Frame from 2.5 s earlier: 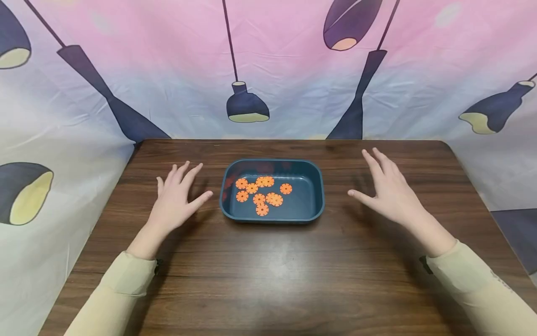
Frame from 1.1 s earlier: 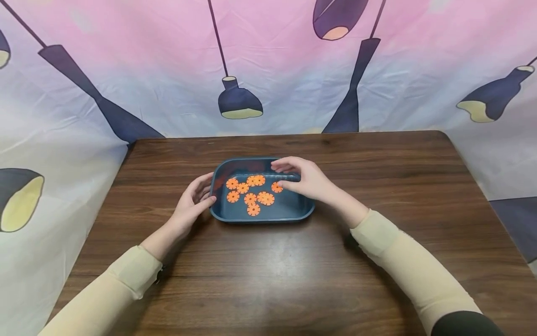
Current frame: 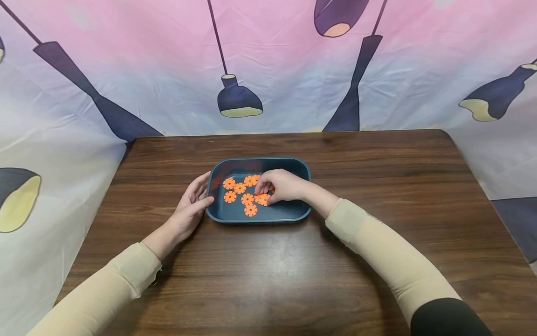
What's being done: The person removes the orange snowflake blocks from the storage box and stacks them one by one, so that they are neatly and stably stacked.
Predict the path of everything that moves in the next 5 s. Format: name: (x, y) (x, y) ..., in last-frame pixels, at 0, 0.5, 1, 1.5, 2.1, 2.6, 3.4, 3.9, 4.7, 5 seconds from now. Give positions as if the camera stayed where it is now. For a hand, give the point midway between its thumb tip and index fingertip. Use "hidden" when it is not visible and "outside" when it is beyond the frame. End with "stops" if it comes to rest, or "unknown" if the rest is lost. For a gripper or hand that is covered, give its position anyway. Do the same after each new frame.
orange snowflake block: (265, 200) (265, 199) (264, 198) (271, 187) (300, 176) (326, 176) (334, 189) stops
right hand: (254, 199) (255, 201) (254, 195) (263, 182) (294, 172) (321, 172) (328, 186) (327, 187) (321, 177) (309, 167)

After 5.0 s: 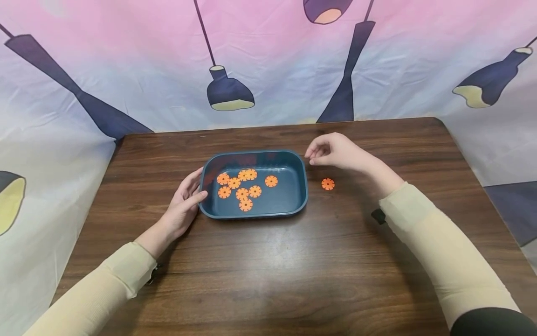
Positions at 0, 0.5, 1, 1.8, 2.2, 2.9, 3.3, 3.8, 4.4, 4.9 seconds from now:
orange snowflake block: (271, 181) (271, 181) (271, 181) (271, 181) (271, 181) (265, 183) (265, 184) (266, 185) (267, 179) (287, 171)
right hand: (303, 160) (279, 163) (268, 175) (260, 185) (259, 184) (256, 184) (257, 185) (258, 186) (260, 176) (282, 167)

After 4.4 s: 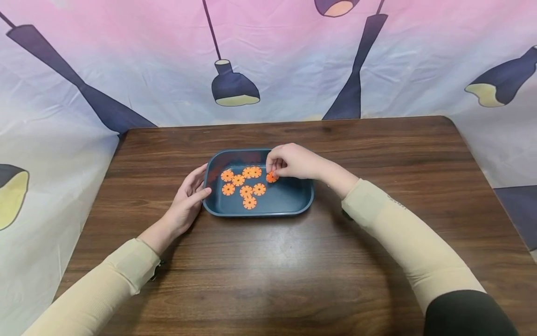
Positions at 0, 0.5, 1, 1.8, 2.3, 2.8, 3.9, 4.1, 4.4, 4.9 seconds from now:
orange snowflake block: (272, 176) (292, 169) (321, 169) (333, 181) stops
right hand: (264, 173) (287, 165) (316, 166) (328, 178) (329, 178) (327, 178) (302, 156) (290, 157) (275, 163) (259, 175)

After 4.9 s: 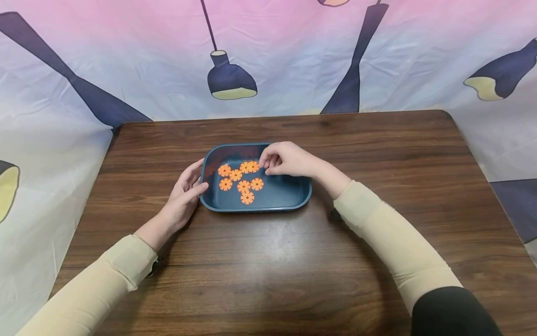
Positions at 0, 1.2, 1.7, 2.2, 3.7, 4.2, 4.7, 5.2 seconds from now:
orange snowflake block: (257, 184) (257, 184) (258, 184) (261, 183) (317, 159) (329, 168) (331, 174) (330, 175)
right hand: (257, 170) (247, 185) (249, 185) (252, 180) (313, 154) (324, 163) (325, 169) (325, 170)

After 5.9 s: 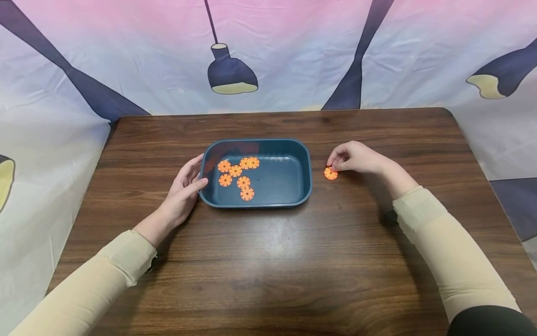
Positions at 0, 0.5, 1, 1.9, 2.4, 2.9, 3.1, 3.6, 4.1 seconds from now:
right hand: (324, 168) (318, 158) (301, 148) (258, 164) (243, 179) (239, 187) (239, 189) (238, 193) (239, 194)

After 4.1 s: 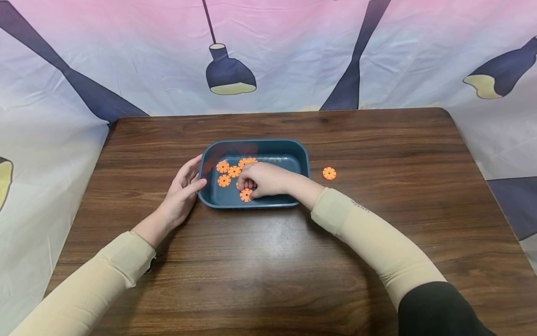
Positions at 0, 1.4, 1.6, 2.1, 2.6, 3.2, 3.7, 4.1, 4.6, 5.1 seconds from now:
orange snowflake block: (247, 195) (284, 165) (293, 162) (317, 159) (330, 168) (330, 171) stops
right hand: (238, 194) (279, 160) (288, 157) (313, 154) (324, 162) (325, 166) (325, 167) (323, 167) (322, 163) (308, 151)

